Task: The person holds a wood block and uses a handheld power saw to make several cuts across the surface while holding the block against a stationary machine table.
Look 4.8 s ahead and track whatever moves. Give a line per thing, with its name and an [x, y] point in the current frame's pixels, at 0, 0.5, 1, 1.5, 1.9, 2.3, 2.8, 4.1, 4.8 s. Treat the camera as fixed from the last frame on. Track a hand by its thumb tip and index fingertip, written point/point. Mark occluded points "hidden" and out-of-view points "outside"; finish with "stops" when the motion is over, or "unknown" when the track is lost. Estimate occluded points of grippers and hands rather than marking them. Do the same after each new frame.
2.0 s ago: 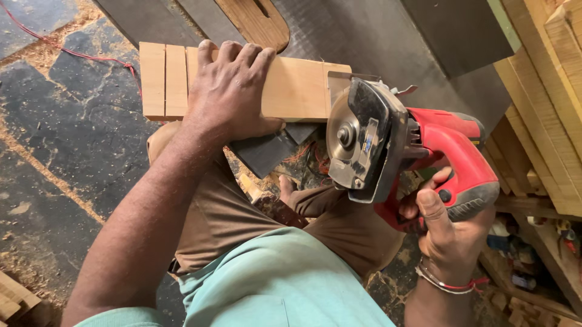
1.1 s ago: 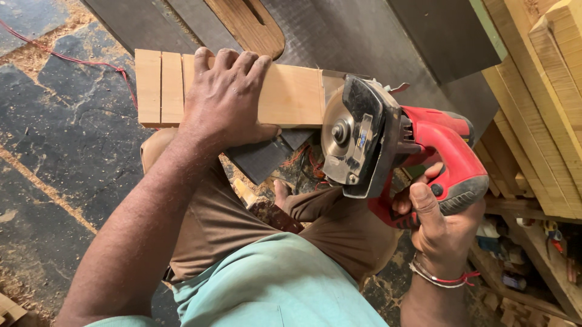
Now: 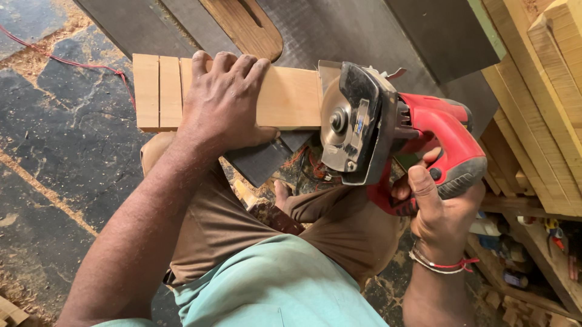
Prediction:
red handheld circular saw: [397, 133] [395, 123] [394, 108] [391, 81] [390, 28] [418, 145] [408, 145] [451, 54] [465, 57]
pale wood block with saw cuts at both ends: [240, 95] [240, 96] [242, 96] [241, 93] [242, 95] [239, 94] [243, 91] [238, 87] [238, 52]
left hand: [268, 135]/[261, 60] [269, 133]/[262, 62] [269, 133]/[261, 61] [270, 132]/[261, 56] [268, 134]/[262, 58] [262, 134]/[258, 55] [266, 128]/[262, 53] [263, 132]/[252, 47] [274, 84]/[253, 29]
right hand: [415, 167]/[431, 157] [413, 156]/[431, 145] [413, 136]/[428, 131] [410, 108]/[433, 81] [416, 34]/[429, 12] [452, 184]/[469, 154] [429, 175]/[444, 163] [489, 97]/[480, 82] [505, 94]/[491, 92]

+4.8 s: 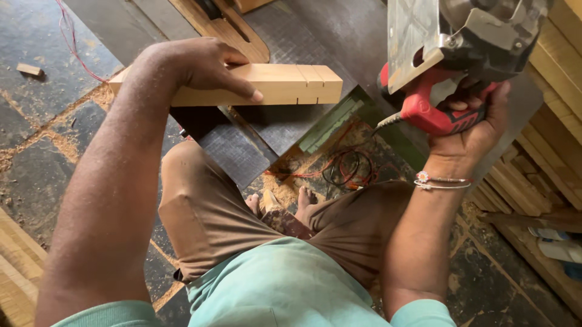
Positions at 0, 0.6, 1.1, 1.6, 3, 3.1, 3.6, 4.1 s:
red handheld circular saw: [455, 55] [452, 56] [451, 51] [452, 63] [432, 53] [426, 55] [424, 53] [421, 53]
pale wood block with saw cuts at both ends: [227, 85] [228, 92] [244, 128] [239, 159] [247, 127] [245, 127] [250, 125] [221, 108]
left hand: [256, 106]/[243, 66] [256, 117]/[241, 68] [281, 156]/[255, 112] [263, 172]/[260, 167] [196, 171]/[178, 146] [194, 170]/[177, 146] [195, 167]/[184, 141] [175, 180]/[172, 157]
right hand: [511, 84]/[492, 84] [503, 90]/[485, 90] [503, 89]/[481, 90] [504, 92]/[482, 94] [488, 84]/[479, 79] [484, 81]/[469, 70] [487, 83]/[464, 77] [481, 82]/[466, 78]

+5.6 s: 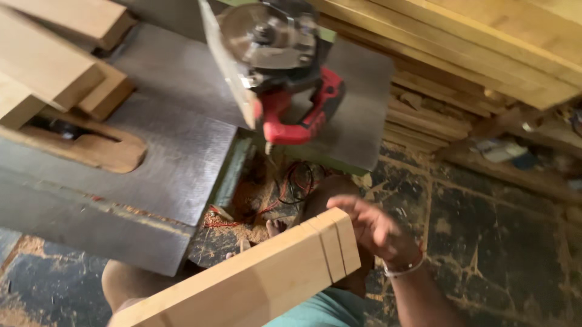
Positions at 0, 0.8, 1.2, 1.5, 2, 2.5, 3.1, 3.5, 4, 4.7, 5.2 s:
red handheld circular saw: [277, 68] [277, 68] [277, 68] [277, 68] [277, 68] [277, 68] [277, 68] [252, 73] [262, 76] [270, 72] [259, 181]
pale wood block with saw cuts at both ends: [250, 283] [443, 48] outside outside outside outside outside outside outside outside hidden
reddish-grained wood block: [41, 56] [41, 56] [41, 56] [41, 56] [41, 56] [41, 56] outside [88, 196] [130, 213] [148, 196] [148, 191]
left hand: [113, 292]/[116, 256] [203, 224]/[189, 202] [248, 201]/[232, 184] [252, 196]/[234, 180] [212, 204]/[189, 187] [173, 223]/[140, 207] [86, 72]/[8, 60] [117, 273]/[78, 217] [134, 258]/[103, 194] [171, 220]/[118, 162] [184, 211]/[131, 159]
right hand: [380, 230]/[333, 200] [461, 112]/[440, 95] outside/[456, 2] outside outside [408, 61]/[416, 41] [334, 123]/[316, 116] [319, 105]/[298, 82] [325, 102]/[295, 78] [334, 88]/[323, 80] [308, 195]/[309, 157]

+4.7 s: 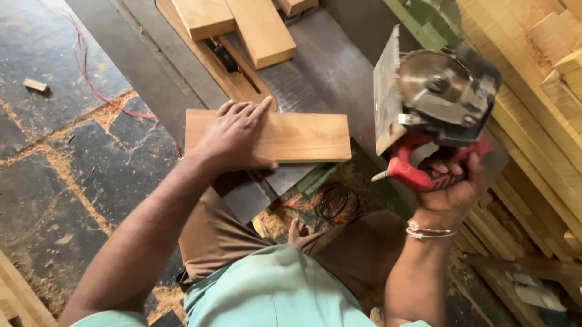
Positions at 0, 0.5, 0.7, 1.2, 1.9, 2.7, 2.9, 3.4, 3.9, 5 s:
red handheld circular saw: [435, 111] [392, 189] [387, 188] [375, 182] [376, 178] [376, 172] [377, 171] [374, 163] [375, 155] [370, 143]
left hand: [269, 167]/[266, 97] [279, 166]/[273, 100] stops
right hand: [476, 157]/[469, 144] [421, 226]/[437, 198] [410, 231]/[426, 213] [396, 223]/[419, 211] [401, 223]/[423, 211] [400, 216]/[422, 206] [400, 214]/[421, 206] [400, 205]/[424, 194] [400, 193]/[421, 180] [393, 173]/[411, 160]

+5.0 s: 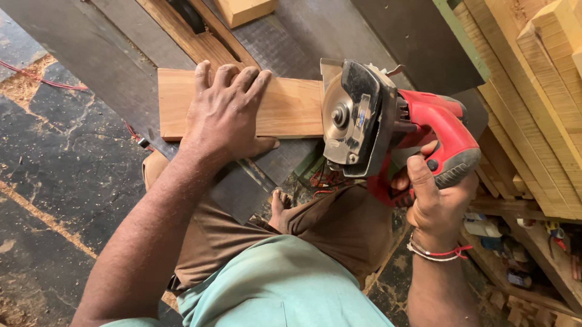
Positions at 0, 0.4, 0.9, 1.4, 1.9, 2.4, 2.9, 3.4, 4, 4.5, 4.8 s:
red handheld circular saw: [394, 127] [393, 115] [393, 96] [384, 55] [416, 163] [404, 157] [402, 130] [396, 93] [426, 63] [441, 70] [441, 71]
reddish-grained wood block: [256, 106] [256, 105] [256, 105] [256, 106] [253, 101] [251, 99] [250, 99] [248, 106] [236, 144] [237, 138] [228, 97]
left hand: [271, 146]/[262, 67] [272, 146]/[264, 68] [271, 146]/[264, 69] [272, 145]/[263, 68] [266, 140]/[260, 65] [267, 138]/[260, 64] [266, 140]/[261, 63] [258, 147]/[257, 69] [246, 183]/[244, 105] [251, 175]/[241, 101] [241, 96]/[221, 89]
right hand: [413, 159]/[431, 143] [412, 146]/[431, 133] [410, 123]/[431, 110] [407, 75]/[428, 40] [447, 199]/[464, 170] [424, 190]/[440, 173] [421, 157]/[439, 138] [416, 117]/[445, 87] [465, 101]/[457, 85] [465, 115]/[462, 103] [468, 119]/[463, 109]

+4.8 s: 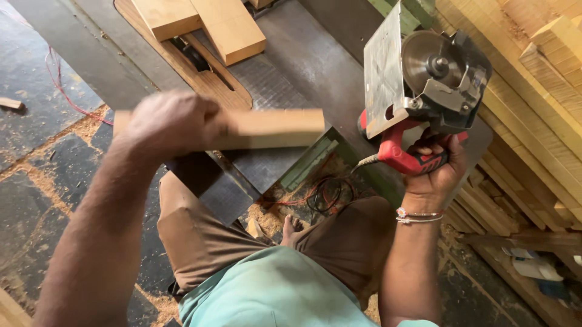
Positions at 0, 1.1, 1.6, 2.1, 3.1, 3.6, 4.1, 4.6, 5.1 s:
red handheld circular saw: [423, 95] [428, 94] [396, 137] [361, 164] [363, 156] [361, 153] [359, 150] [361, 144] [357, 136]
reddish-grained wood block: [220, 129] [232, 126] stops
left hand: [228, 128]/[216, 124] [249, 165]/[235, 98] [253, 163]/[239, 97] stops
right hand: [457, 138]/[451, 129] [460, 141]/[454, 135] [433, 183]/[437, 158] [381, 199]/[399, 177] [380, 193]/[398, 178] [377, 189]/[395, 174] [377, 185]/[399, 166] [381, 176]/[395, 166] [376, 165]/[393, 150]

